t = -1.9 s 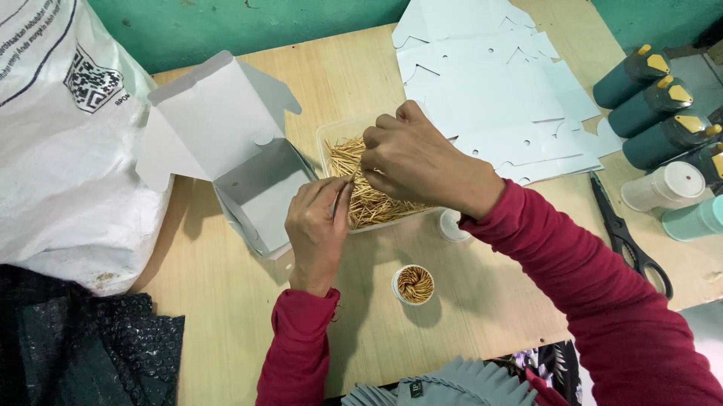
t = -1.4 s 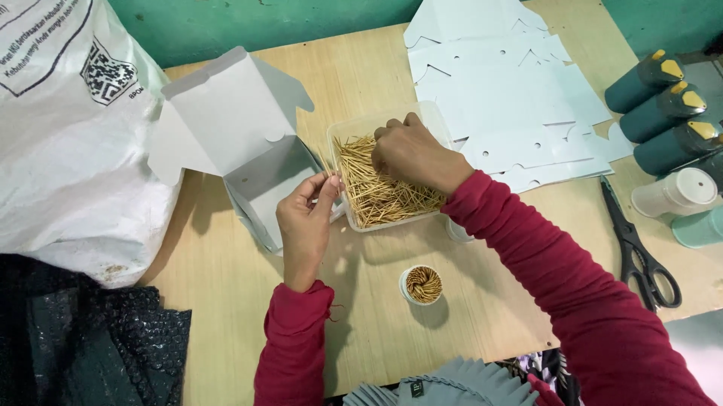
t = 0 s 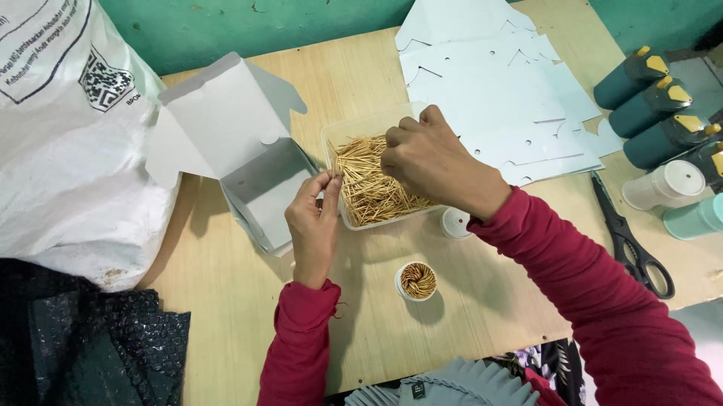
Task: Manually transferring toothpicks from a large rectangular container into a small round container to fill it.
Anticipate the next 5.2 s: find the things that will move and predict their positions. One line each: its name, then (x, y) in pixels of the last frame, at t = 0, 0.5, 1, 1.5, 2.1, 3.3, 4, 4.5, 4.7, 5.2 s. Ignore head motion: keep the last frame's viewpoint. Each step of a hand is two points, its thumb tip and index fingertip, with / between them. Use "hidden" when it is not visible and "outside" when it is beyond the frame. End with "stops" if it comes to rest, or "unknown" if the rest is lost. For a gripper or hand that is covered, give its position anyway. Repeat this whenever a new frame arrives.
small bunch of toothpicks: (336, 168) (342, 176) (343, 177) (394, 209) (421, 268) hidden hidden hidden hidden hidden
small bunch of toothpicks: hidden hidden hidden hidden hidden hidden (338, 166) (338, 166) (337, 169) (371, 179)
left hand: (335, 180)/(339, 173) (342, 189)/(346, 180) (350, 189)/(354, 181) (398, 225)/(398, 216) (422, 278)/(423, 265) (405, 293)/(402, 265) (338, 185)/(344, 169) (334, 188)/(340, 174) (334, 188)/(341, 174) (367, 191)/(371, 180)
right hand: (388, 170)/(388, 167) (360, 149)/(363, 151) (368, 162)/(367, 163) (399, 217)/(393, 212) (426, 268)/(417, 261) (415, 307)/(405, 271) (368, 155)/(367, 155) (377, 159)/(386, 163) (391, 171)/(400, 178) (395, 175)/(404, 196)

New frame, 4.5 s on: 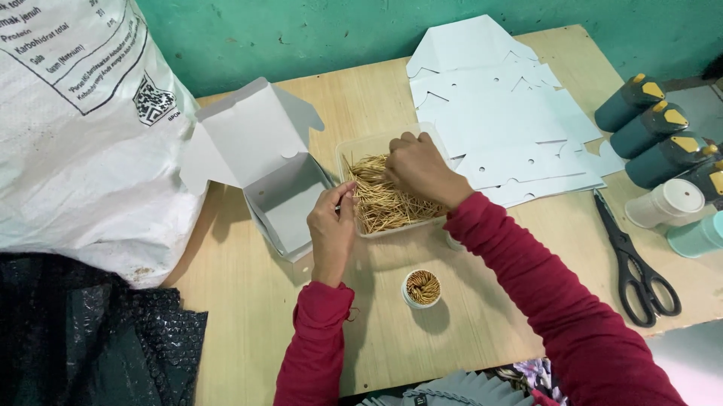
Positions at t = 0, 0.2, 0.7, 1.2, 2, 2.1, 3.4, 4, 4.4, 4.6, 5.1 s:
small bunch of toothpicks: (351, 176) (350, 179) (381, 188) (393, 183) (392, 173) (375, 173) (391, 205) (423, 262) (425, 276) (421, 280) hidden
left hand: (346, 196)/(352, 183) (346, 196)/(354, 183) (377, 199)/(382, 189) (391, 179)/(396, 186) (395, 176)/(396, 175) (377, 173)/(380, 173) (390, 206)/(388, 199) (423, 270)/(425, 259) (425, 282)/(428, 272) (417, 289)/(420, 270) (437, 314)/(413, 262)
right hand: (387, 171)/(396, 175) (400, 182)/(409, 189) (403, 182)/(412, 204) (401, 186)/(414, 204) (409, 177)/(406, 186) (411, 188)/(411, 189) (394, 211)/(390, 208) (426, 257)/(422, 248) (428, 271)/(425, 268) (427, 279)/(425, 277) (427, 294)/(419, 282)

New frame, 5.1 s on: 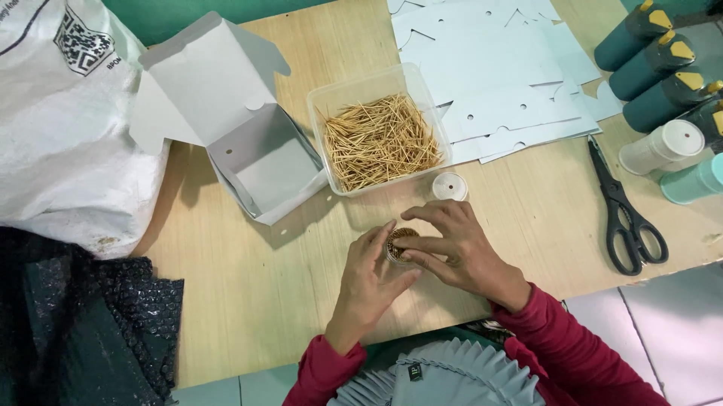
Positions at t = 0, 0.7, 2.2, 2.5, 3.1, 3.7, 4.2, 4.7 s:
small bunch of toothpicks: hidden hidden (358, 155) (300, 145) (294, 152) (327, 137) (352, 108) (336, 124)
left hand: (417, 276)/(392, 223) (354, 218)/(360, 196) (361, 158)/(360, 157) (307, 148)/(310, 151) (300, 157)/(305, 156) (333, 142)/(335, 140) (364, 123)/(362, 118) (344, 137)/(345, 134)
right hand: (406, 256)/(397, 244) (399, 178)/(400, 170) (366, 163)/(354, 155) (347, 123)/(339, 115) (322, 123)/(322, 123) (357, 114)/(360, 126) (359, 108)/(360, 115) (408, 101)/(407, 106)

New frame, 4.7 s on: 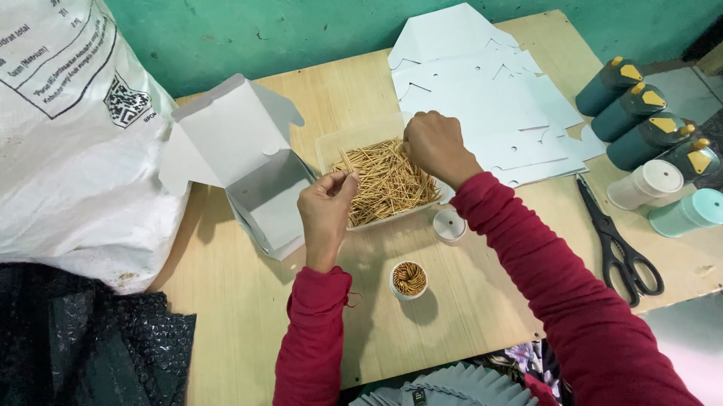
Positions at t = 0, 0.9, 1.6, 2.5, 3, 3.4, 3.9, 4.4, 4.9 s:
small bunch of toothpicks: (348, 166) (364, 177) (373, 183) (388, 198) (410, 258) (409, 270) (405, 271) hidden hidden
left hand: (356, 178)/(356, 175) (370, 187)/(372, 185) (381, 192)/(382, 188) (393, 201)/(395, 201) (416, 267)/(414, 265) (408, 278)/(409, 277) (404, 279)/(405, 264) (428, 307)/(411, 255) (424, 303)/(413, 259)
right hand: (412, 144)/(411, 149) (409, 147)/(410, 155) (391, 147)/(388, 151) (395, 187)/(389, 142) (410, 245)/(395, 217) (416, 269)/(405, 254) (413, 272)/(404, 266) (417, 309)/(406, 271) (417, 320)/(403, 277)

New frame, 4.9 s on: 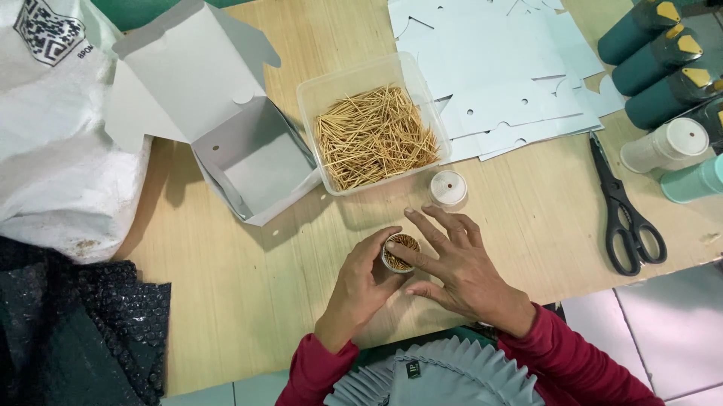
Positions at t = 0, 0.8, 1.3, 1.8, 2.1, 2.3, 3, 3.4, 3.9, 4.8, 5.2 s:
small bunch of toothpicks: hidden hidden hidden (347, 163) (355, 159) (347, 160) (345, 156) (336, 155) (340, 157) (322, 150) (334, 139)
left hand: (412, 275)/(401, 228) (340, 173)/(350, 142) (345, 170)/(351, 149) (343, 173)/(351, 162) (344, 171)/(352, 160) (342, 170)/(350, 160) (347, 159)/(354, 155) (343, 162)/(348, 156) (347, 166)/(350, 155) (327, 158)/(332, 148) (333, 154)/(333, 137)
right hand: (403, 295)/(390, 249) (380, 163)/(388, 166) (375, 155)/(377, 153) (393, 128)/(400, 122) (363, 170)/(374, 163) (370, 141)/(379, 143) (376, 155)/(392, 148) (389, 115)/(403, 124) (361, 165)/(382, 159) (342, 118)/(345, 116) (338, 116)/(348, 117)

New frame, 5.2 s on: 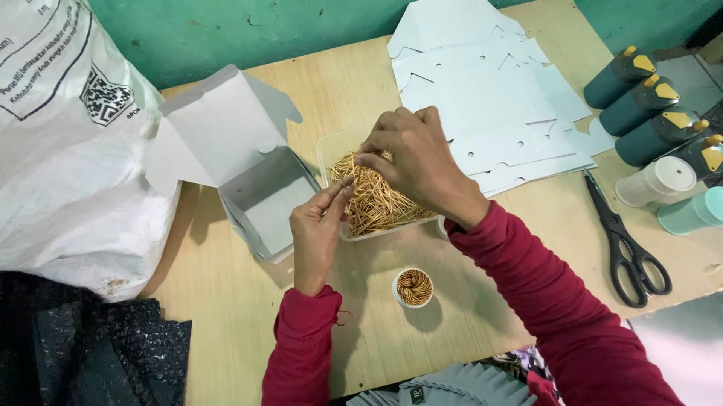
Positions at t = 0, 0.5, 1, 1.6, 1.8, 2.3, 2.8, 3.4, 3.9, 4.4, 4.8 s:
small bunch of toothpicks: (350, 177) (312, 178) (303, 177) (318, 177) (310, 177) (294, 176) (298, 175) (302, 176) (360, 197) (413, 262) (418, 280)
left hand: (349, 190)/(348, 175) (322, 186)/(328, 179) (315, 187)/(317, 180) (328, 188)/(334, 180) (318, 189)/(321, 181) (305, 187)/(309, 180) (307, 187)/(311, 180) (311, 187)/(315, 180) (358, 199)/(363, 192) (416, 275)/(419, 266) (419, 290)/(420, 276)
right hand: (354, 158)/(363, 158) (370, 179)/(378, 182) (386, 157)/(391, 159) (324, 170)/(323, 168) (317, 157)/(317, 159) (331, 159)/(333, 159) (342, 166)/(343, 169) (355, 150)/(358, 153) (359, 184)/(352, 181) (416, 265)/(410, 254) (423, 285)/(416, 273)

